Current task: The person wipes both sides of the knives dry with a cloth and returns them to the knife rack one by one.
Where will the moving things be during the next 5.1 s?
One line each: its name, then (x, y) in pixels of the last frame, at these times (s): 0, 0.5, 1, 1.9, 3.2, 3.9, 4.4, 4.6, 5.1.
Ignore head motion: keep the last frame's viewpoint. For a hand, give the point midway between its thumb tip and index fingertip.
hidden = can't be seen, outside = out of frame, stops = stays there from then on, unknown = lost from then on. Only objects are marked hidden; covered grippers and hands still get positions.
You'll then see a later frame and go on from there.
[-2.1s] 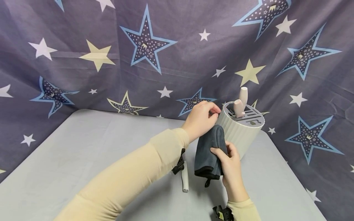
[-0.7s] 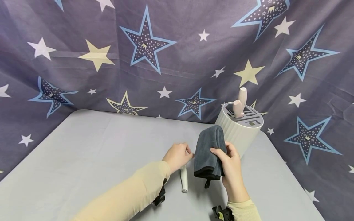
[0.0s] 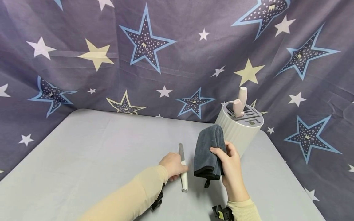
dark gray cloth: (209, 152) (208, 152) (207, 151) (209, 146) (197, 133) (198, 135) (194, 137) (194, 138) (200, 135)
white-handled knife: (183, 167) (180, 160) (173, 148) (174, 141) (181, 142) (183, 144) (182, 146) (182, 146) (186, 146)
left hand: (179, 170) (177, 162) (169, 151) (170, 147) (175, 151) (178, 154) (178, 153) (178, 153) (180, 155)
right hand: (209, 145) (207, 145) (207, 145) (207, 141) (191, 140) (192, 144) (189, 147) (189, 147) (196, 143)

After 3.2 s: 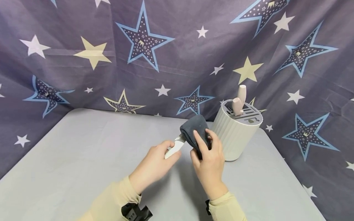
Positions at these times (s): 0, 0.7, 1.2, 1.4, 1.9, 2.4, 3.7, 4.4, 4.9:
dark gray cloth: (196, 132) (197, 134) (194, 137) (193, 137) (199, 135) (207, 132) (208, 132) (197, 135) (192, 138)
white-handled knife: (180, 142) (183, 145) (181, 146) (181, 146) (185, 146) (185, 149) (183, 148) (179, 143) (178, 145)
left hand: (174, 150) (177, 154) (177, 153) (177, 153) (179, 155) (180, 157) (178, 155) (175, 150) (175, 151)
right hand: (190, 139) (191, 143) (188, 146) (188, 146) (195, 143) (202, 139) (204, 138) (194, 142) (189, 145)

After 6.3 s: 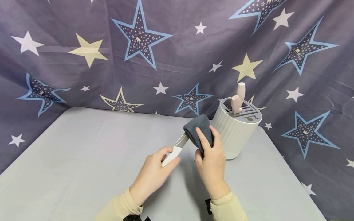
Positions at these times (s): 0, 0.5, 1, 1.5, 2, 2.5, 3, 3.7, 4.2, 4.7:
dark gray cloth: (200, 131) (185, 137) (185, 138) (197, 134) (204, 141) (198, 144) (196, 145) (192, 147) (186, 151) (186, 152)
white-handled knife: (178, 148) (171, 145) (171, 146) (178, 150) (180, 151) (177, 147) (178, 146) (177, 145) stops
right hand: (195, 139) (182, 145) (183, 145) (192, 140) (203, 136) (199, 139) (197, 140) (192, 141) (185, 144) (185, 145)

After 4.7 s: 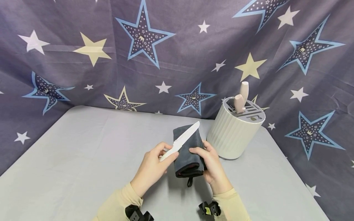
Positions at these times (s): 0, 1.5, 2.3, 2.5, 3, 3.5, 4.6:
dark gray cloth: (188, 152) (197, 146) (192, 150) (195, 148) (203, 144) (209, 141) (194, 147)
right hand: (187, 145) (197, 140) (191, 143) (194, 141) (203, 138) (209, 135) (194, 140)

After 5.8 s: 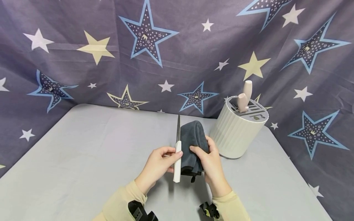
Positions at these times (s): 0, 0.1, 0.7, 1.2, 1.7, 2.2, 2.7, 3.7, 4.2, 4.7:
dark gray cloth: (193, 147) (193, 147) (188, 148) (187, 149) (185, 153) (182, 159) (184, 161) (188, 155) (187, 160) (187, 160)
white-handled knife: (178, 148) (178, 148) (176, 146) (175, 146) (172, 144) (168, 140) (172, 143) (177, 147) (177, 139) (176, 142)
left hand: (177, 152) (177, 152) (174, 151) (174, 149) (172, 148) (167, 144) (169, 146) (175, 150) (174, 142) (175, 145)
right hand: (190, 141) (189, 141) (184, 143) (182, 145) (180, 147) (176, 153) (178, 153) (183, 145) (182, 151) (183, 151)

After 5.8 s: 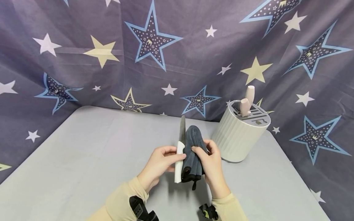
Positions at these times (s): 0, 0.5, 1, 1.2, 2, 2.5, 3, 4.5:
dark gray cloth: (194, 153) (196, 152) (193, 153) (192, 156) (188, 164) (192, 155) (194, 153) (192, 168)
left hand: (180, 153) (177, 150) (178, 151) (177, 149) (174, 146) (178, 151) (180, 153) (176, 149)
right hand: (190, 145) (193, 143) (189, 145) (188, 147) (184, 154) (188, 146) (190, 145) (189, 157)

